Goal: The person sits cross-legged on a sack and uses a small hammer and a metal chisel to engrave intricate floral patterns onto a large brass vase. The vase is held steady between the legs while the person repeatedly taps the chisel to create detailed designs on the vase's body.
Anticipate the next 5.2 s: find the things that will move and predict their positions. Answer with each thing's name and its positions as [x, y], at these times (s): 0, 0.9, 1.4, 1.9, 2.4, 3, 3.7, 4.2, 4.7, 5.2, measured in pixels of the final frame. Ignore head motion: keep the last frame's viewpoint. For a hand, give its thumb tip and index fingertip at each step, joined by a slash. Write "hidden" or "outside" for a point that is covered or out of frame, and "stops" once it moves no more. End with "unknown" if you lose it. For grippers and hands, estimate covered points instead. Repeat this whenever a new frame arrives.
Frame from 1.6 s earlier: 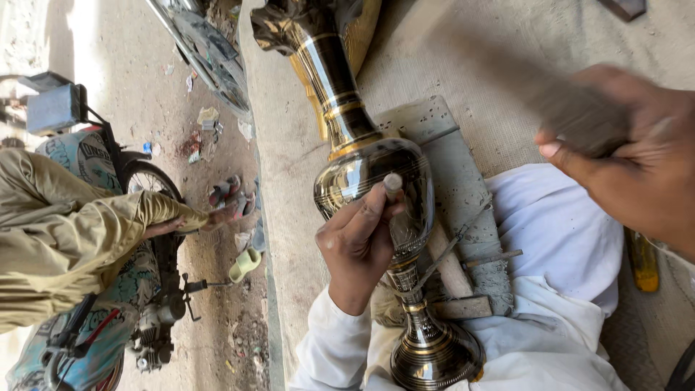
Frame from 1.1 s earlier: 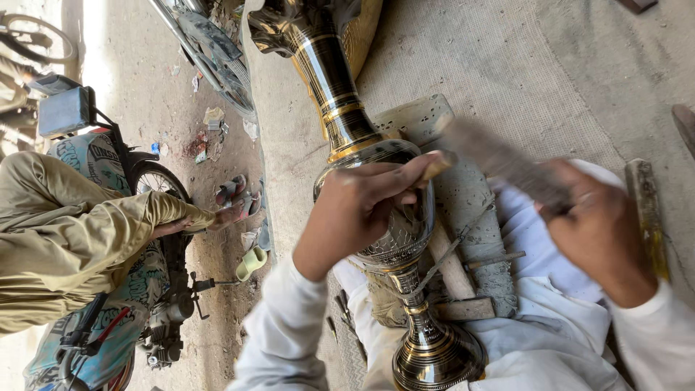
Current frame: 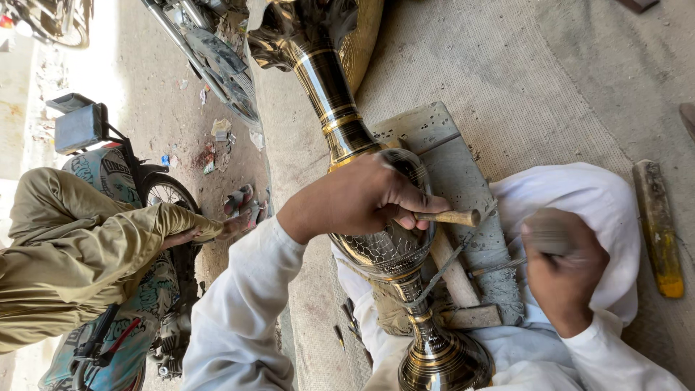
wooden mallet stick: [548, 236] [471, 132] [480, 133] [477, 198] [527, 188] [527, 210] [588, 193] [523, 148] [460, 106] [526, 101]
small metal chisel: [445, 217] [371, 191] [345, 208] [415, 180] [426, 194] [447, 201] [446, 189] [416, 164] [366, 181] [402, 161]
left hand: [411, 217]/[448, 209] [371, 208]/[359, 175] [370, 208]/[338, 187] [395, 207]/[419, 164] [394, 212]/[432, 182] [410, 217]/[448, 201] [414, 207]/[452, 180] [398, 188]/[412, 151] [377, 195]/[363, 170] [397, 188]/[399, 154]
right hand: [526, 231]/[534, 221] [554, 122]/[490, 81] [575, 141]/[513, 93] [518, 235]/[501, 190] [525, 209]/[540, 180] [522, 228]/[534, 217] [535, 211]/[556, 190] [567, 167]/[556, 129] [547, 93]/[488, 72] [539, 152]/[518, 108]

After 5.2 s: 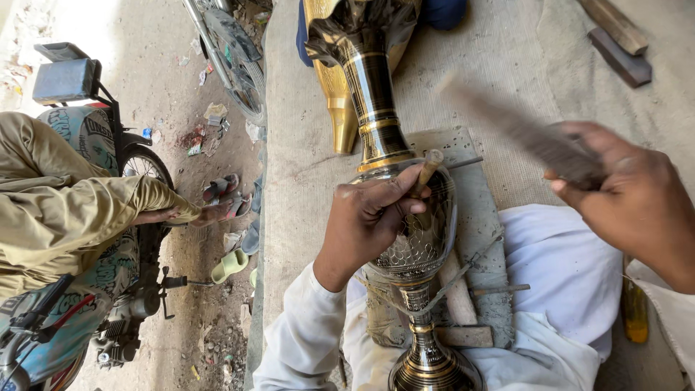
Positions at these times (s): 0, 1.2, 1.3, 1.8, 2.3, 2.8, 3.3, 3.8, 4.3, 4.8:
wooden mallet stick: [543, 141] [601, 175] [569, 151] [487, 66] [473, 55] [558, 119] [537, 113] [505, 127] [493, 152] [531, 197]
small metal chisel: [425, 175] [453, 178] [432, 175] [387, 187] [377, 194] [422, 178] [407, 181] [384, 194] [397, 195] [443, 198]
left hand: [413, 200]/[425, 167] [422, 201]/[448, 166] [417, 194]/[434, 164] [401, 200]/[384, 177] [400, 202]/[370, 179] [412, 203]/[415, 169] [408, 202]/[405, 173] [401, 206]/[386, 179] [394, 209]/[396, 184] [412, 216]/[436, 193]
right hand: [547, 189]/[535, 146] [579, 207]/[581, 174] [584, 188]/[584, 158] [610, 103]/[541, 75] [512, 94]/[477, 57] [625, 130]/[584, 94] [581, 128]/[542, 96] [594, 134]/[547, 108] [568, 163]/[532, 135] [536, 231]/[535, 204]

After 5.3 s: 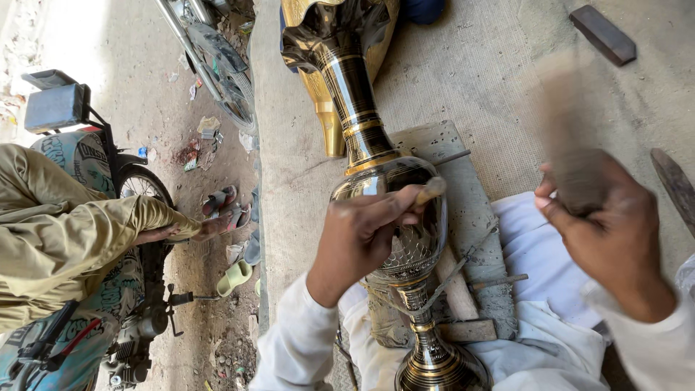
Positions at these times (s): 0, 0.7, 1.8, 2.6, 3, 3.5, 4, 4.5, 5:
wooden mallet stick: [573, 152] [559, 174] [592, 174] [541, 209] [595, 184] [584, 236] [454, 144] [485, 162] [556, 179]
small metal chisel: [426, 195] [312, 210] [436, 215] [436, 219] [353, 222] [291, 238] [327, 156] [304, 148] [348, 175]
left hand: [401, 215]/[418, 185] [344, 221]/[320, 197] [410, 232]/[429, 203] [412, 235]/[440, 202] [376, 229]/[375, 229] [314, 242]/[290, 220] [329, 141]/[319, 125] [318, 146]/[300, 127] [376, 197]/[349, 163]
right hand: [552, 199]/[551, 173] [595, 218]/[591, 178] [587, 209]/[574, 171] [560, 208]/[575, 191] [555, 235]/[568, 204] [555, 233]/[588, 210] [439, 210]/[467, 170] [466, 196]/[473, 182] [524, 199]/[527, 188]

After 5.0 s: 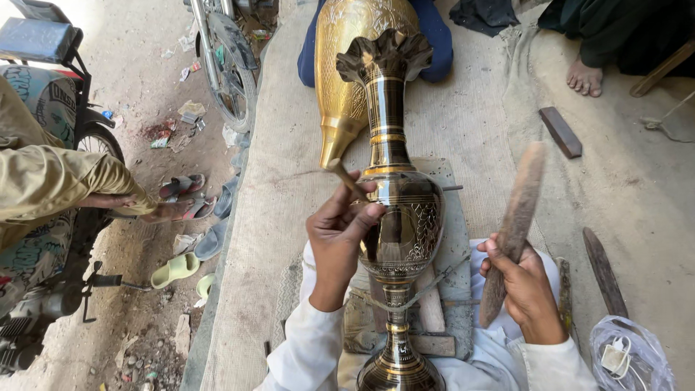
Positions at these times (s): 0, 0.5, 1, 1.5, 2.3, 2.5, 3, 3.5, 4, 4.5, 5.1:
wooden mallet stick: [514, 231] [636, 363] [568, 171] [490, 159] [492, 168] [505, 184] [569, 252] [563, 311] [512, 216] [588, 190] [499, 143]
small metal chisel: [351, 184] [329, 195] [363, 200] [382, 200] [401, 206] [412, 210] [455, 231] [458, 258] [441, 203] [439, 212] [397, 208]
left hand: [372, 208]/[353, 173] [353, 213]/[332, 181] [385, 220]/[360, 184] [399, 215]/[374, 187] [402, 221]/[397, 195] [407, 227]/[414, 198] [424, 246]/[455, 228] [422, 259]/[453, 254] [411, 222]/[442, 192] [408, 227]/[438, 202] [393, 220]/[394, 194]
right hand: [487, 242]/[489, 235] [671, 315]/[618, 321] [538, 284]/[541, 194] [513, 165]/[494, 153] [536, 177]/[517, 155] [549, 189]/[531, 166] [525, 260]/[545, 247] [514, 277]/[529, 274] [518, 238]/[526, 217] [535, 219]/[549, 195] [519, 162]/[515, 148]

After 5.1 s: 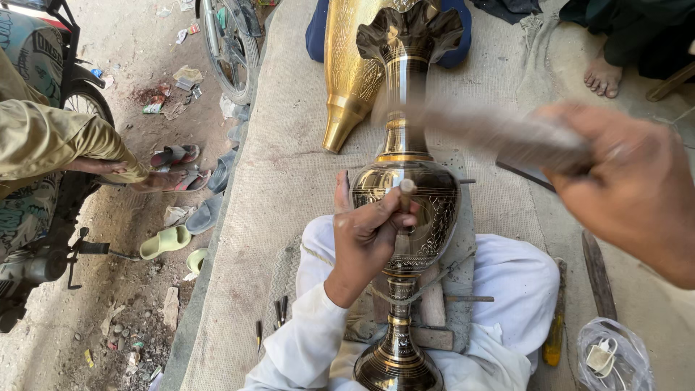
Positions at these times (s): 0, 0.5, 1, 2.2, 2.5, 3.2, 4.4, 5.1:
wooden mallet stick: [521, 139] [434, 146] [510, 142] [520, 173] [587, 208] [525, 203] [518, 174] [464, 122]
small metal chisel: [405, 198] [374, 214] [384, 186] [425, 188] [457, 202] [448, 192] [424, 186] [373, 195]
left hand: [399, 210]/[404, 183] [391, 221]/[383, 203] [404, 200]/[386, 171] [419, 206]/[428, 181] [430, 216]/[456, 192] [427, 213]/[454, 190] [412, 202]/[430, 175] [393, 206]/[375, 178]
right hand: [540, 160]/[537, 145] [529, 169]/[485, 135] [549, 134]/[527, 123] [567, 195]/[555, 165] [545, 226]/[563, 205] [521, 239]/[532, 218] [552, 187]/[541, 161] [503, 115]/[459, 92]

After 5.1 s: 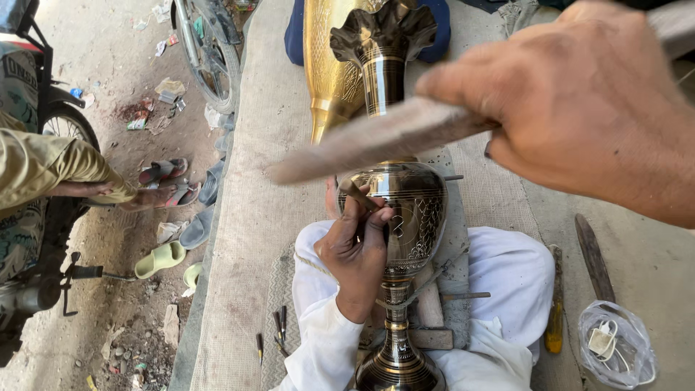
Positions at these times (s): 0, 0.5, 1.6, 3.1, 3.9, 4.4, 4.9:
wooden mallet stick: [445, 119] [438, 94] [564, 187] [417, 126] [485, 142] [451, 140] [488, 156]
small metal chisel: [362, 198] [369, 199] [443, 207] [360, 216] [376, 201] [369, 204] [391, 199]
left hand: [383, 208]/[362, 181] [386, 208]/[369, 183] [415, 221]/[451, 198] [379, 220]/[361, 197] [392, 209]/[370, 181] [387, 210]/[373, 188] [391, 208]/[393, 182]
right hand: [483, 109]/[437, 90] [511, 123]/[472, 87] [511, 228]/[529, 194] [489, 127]/[439, 92] [517, 135]/[499, 125] [497, 147]/[465, 118] [559, 164]/[513, 127]

